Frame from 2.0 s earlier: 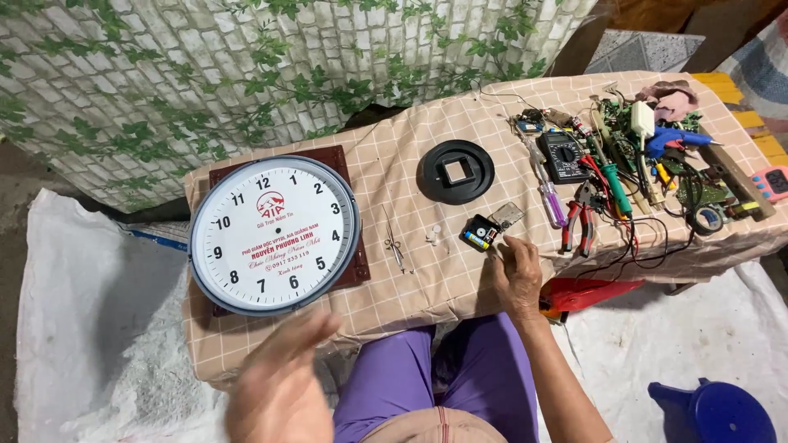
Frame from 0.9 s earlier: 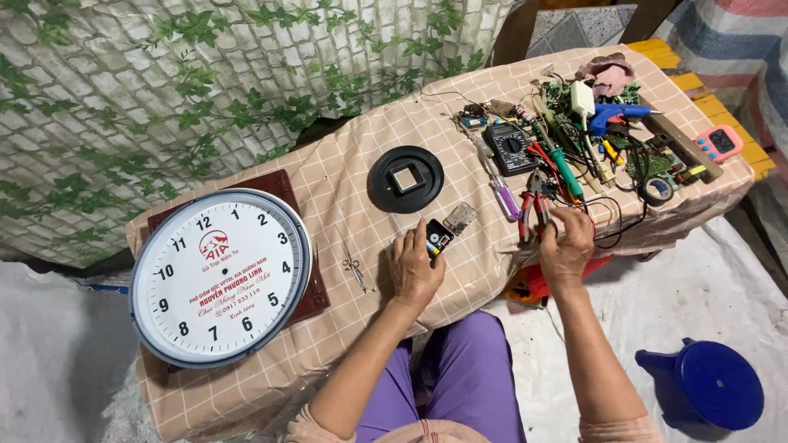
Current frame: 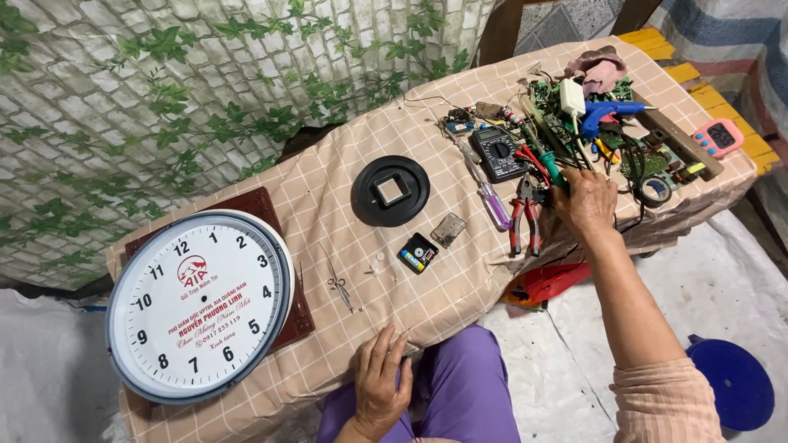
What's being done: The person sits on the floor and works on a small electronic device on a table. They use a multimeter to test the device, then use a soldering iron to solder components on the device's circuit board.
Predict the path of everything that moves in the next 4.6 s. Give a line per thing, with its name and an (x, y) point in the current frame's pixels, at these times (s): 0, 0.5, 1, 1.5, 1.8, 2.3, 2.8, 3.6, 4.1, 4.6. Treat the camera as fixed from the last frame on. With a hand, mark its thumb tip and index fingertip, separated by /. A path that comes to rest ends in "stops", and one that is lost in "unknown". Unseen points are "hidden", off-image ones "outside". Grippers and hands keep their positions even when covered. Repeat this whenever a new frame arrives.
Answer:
green-handled soldering iron: (549, 161) (599, 156) (617, 174) (619, 166) (617, 163) (552, 148) (545, 146) (555, 145) stops
red multimeter probe: (532, 159) (532, 159) (532, 159) (532, 159) (532, 159) (532, 159) (532, 159) (540, 145) (524, 155) (482, 202)
left hand: (408, 362)/(405, 334) (404, 367)/(407, 343) (401, 369)/(403, 347) (399, 371)/(400, 348) (400, 371)/(402, 347) (400, 371)/(401, 347) (399, 369)/(402, 344) (413, 346)/(415, 324) (430, 278)/(417, 247) (477, 204)/(475, 201)
right hand: (561, 188)/(565, 174) (615, 188)/(617, 175) (628, 201)/(633, 189) (636, 193)/(637, 186) (628, 198)/(630, 185) (572, 170)/(568, 164) (546, 159)/(546, 159) (550, 158)/(563, 158) (533, 171)/(537, 168) (491, 214)/(492, 208)

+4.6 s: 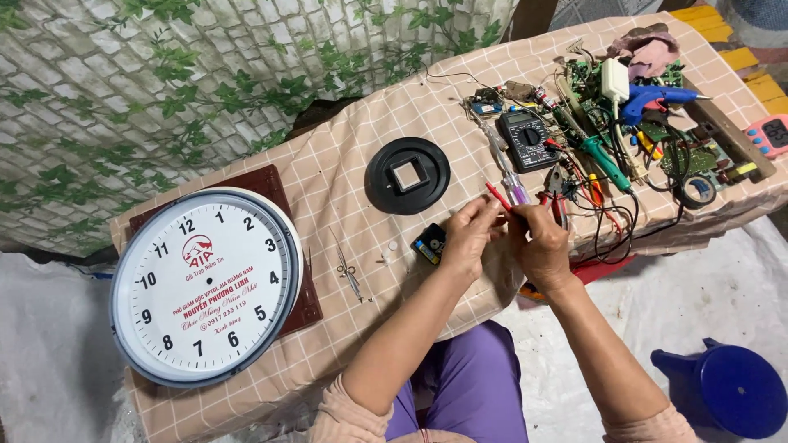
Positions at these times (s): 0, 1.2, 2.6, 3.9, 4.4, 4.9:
red multimeter probe: (500, 198) (465, 222) (460, 294) (532, 356) (454, 395) (525, 393)
left hand: (495, 203)/(492, 199) (461, 214)/(462, 207) (460, 289)/(458, 281) (534, 351)/(532, 352) (459, 388)/(461, 385) (526, 385)/(528, 383)
right hand: (509, 215)/(511, 209) (590, 163)/(589, 161) (628, 256)/(632, 248) (565, 301)/(557, 305) (560, 322)/(556, 324) (598, 308)/(613, 303)

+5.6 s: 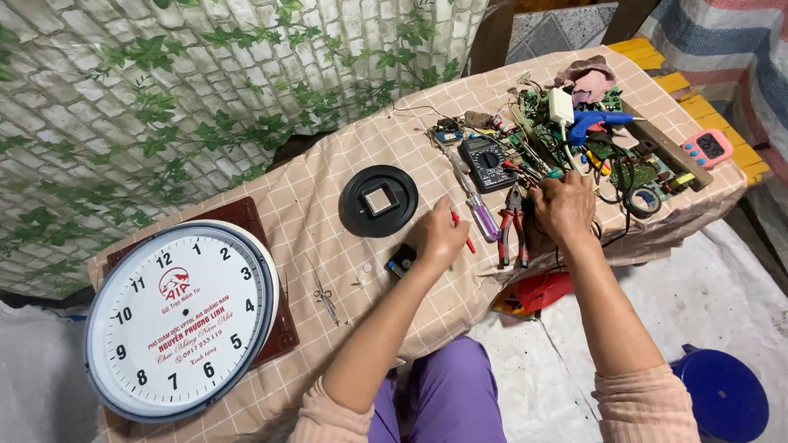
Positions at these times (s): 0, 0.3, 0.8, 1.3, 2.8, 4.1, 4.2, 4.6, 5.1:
red multimeter probe: (462, 230) (453, 214) stops
black multimeter probe: hidden hidden (533, 173) (529, 176) (447, 287) (354, 299) (361, 300) stops
red multimeter lead wire: hidden hidden hidden hidden (558, 241) (591, 281) (588, 284) (579, 302) (564, 327)
left hand: (469, 226)/(453, 202) (454, 209)/(451, 191) (518, 248)/(524, 234) (566, 250)/(549, 230) (469, 292)/(481, 284) (368, 314)/(337, 285) (371, 314)/(348, 284) (379, 319)/(365, 296) (487, 394)/(490, 393)
right hand: (539, 193)/(543, 186) (541, 190)/(544, 187) (545, 183)/(545, 181) (542, 185)/(543, 181) (488, 313)/(489, 294) (557, 331)/(541, 318) (532, 348)/(520, 331) (552, 339)/(540, 330) (560, 351)/(538, 342)

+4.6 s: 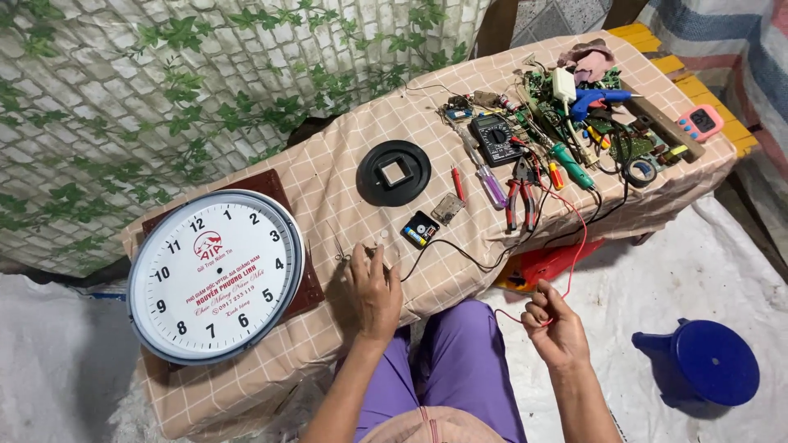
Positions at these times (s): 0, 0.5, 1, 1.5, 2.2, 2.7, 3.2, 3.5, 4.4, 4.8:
red multimeter probe: (458, 185) (458, 185) (458, 185) (458, 185) (458, 185) (458, 185) (466, 174) (475, 152) (440, 328) (444, 329)
red multimeter lead wire: (579, 252) (565, 271) (546, 259) (544, 265) (548, 256) (556, 263) (543, 262) (543, 258) (540, 248) (537, 250)
left hand: (396, 270)/(384, 247) (494, 337)/(497, 336) (474, 332)/(477, 329) (478, 346)/(477, 334) (517, 340)/(511, 344) (476, 195)/(471, 208) (466, 174)/(459, 183) (478, 159)/(471, 159) (446, 332)/(435, 320) (448, 332)/(437, 320)
right hand: (554, 290)/(543, 282) (561, 296)/(541, 289) (495, 345)/(492, 314) (500, 333)/(490, 319) (519, 341)/(516, 324) (528, 367)/(520, 368) (510, 358)/(510, 358) (511, 354)/(508, 351) (478, 344)/(476, 339) (472, 345)/(468, 337)

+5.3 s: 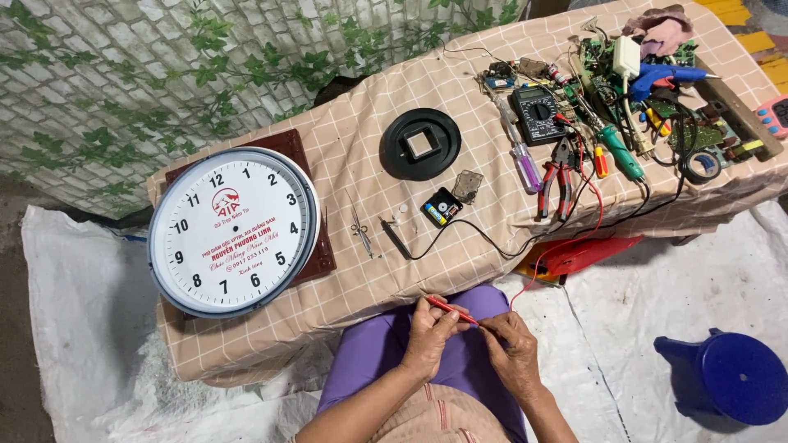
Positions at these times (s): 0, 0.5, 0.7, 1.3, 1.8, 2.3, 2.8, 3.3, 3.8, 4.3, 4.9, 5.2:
red multimeter probe: (452, 310) (456, 313) (459, 313) (453, 305) (455, 295) (448, 287) (445, 279) (441, 246) (464, 223) (477, 229) (480, 237) (484, 238)
black multimeter probe: (396, 240) (396, 240) (396, 240) (396, 240) (396, 240) (396, 240) (396, 240) (396, 240) (391, 236) (395, 233) (408, 213) (409, 214)
red multimeter lead wire: (566, 242) (569, 249) (570, 248) (573, 251) (567, 248) (566, 252) (557, 250) (564, 244) (566, 239) (576, 236) stops
left hand: (456, 315)/(446, 301) (462, 321)/(454, 307) (466, 322)/(457, 304) (463, 314)/(454, 298) (467, 307)/(456, 294) (456, 296)/(447, 277) (459, 294)/(452, 269) (416, 270)/(406, 250) (413, 264)/(418, 259) (412, 266)/(415, 257) (415, 239)/(410, 229) (408, 236)/(400, 213)
right hand: (482, 332)/(478, 323) (473, 332)/(481, 317) (475, 336)/(483, 321) (481, 326)/(485, 316) (484, 316)/(490, 297) (476, 317)/(483, 300) (463, 308)/(465, 293) (461, 262)/(460, 255) (480, 241)/(481, 234) (493, 245)/(494, 239) (496, 256)/(497, 249) (501, 256)/(500, 250)

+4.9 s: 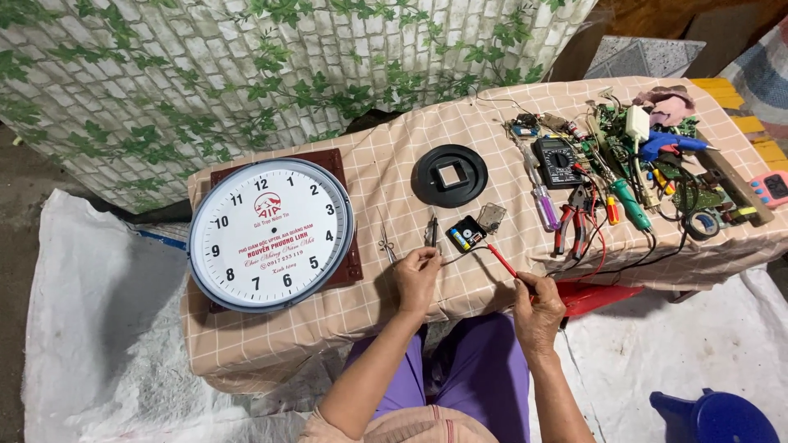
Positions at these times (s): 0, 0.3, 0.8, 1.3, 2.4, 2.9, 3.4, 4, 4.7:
black multimeter probe: (433, 234) (435, 234) (443, 241) (444, 245) (464, 249) (465, 248) (467, 247) (464, 251) (457, 254)
left hand: (439, 258)/(435, 248) (434, 254)/(428, 232) (439, 254)/(436, 237) (445, 254)/(447, 243) (458, 257)/(463, 249) (459, 258)/(464, 250) (460, 260)/(465, 251) (458, 263)/(462, 255) (450, 267)/(456, 257)
right hand: (516, 281)/(518, 275) (520, 281)/(521, 275) (516, 277)/(515, 273) (515, 273)/(513, 269) (512, 270)/(511, 267) stops

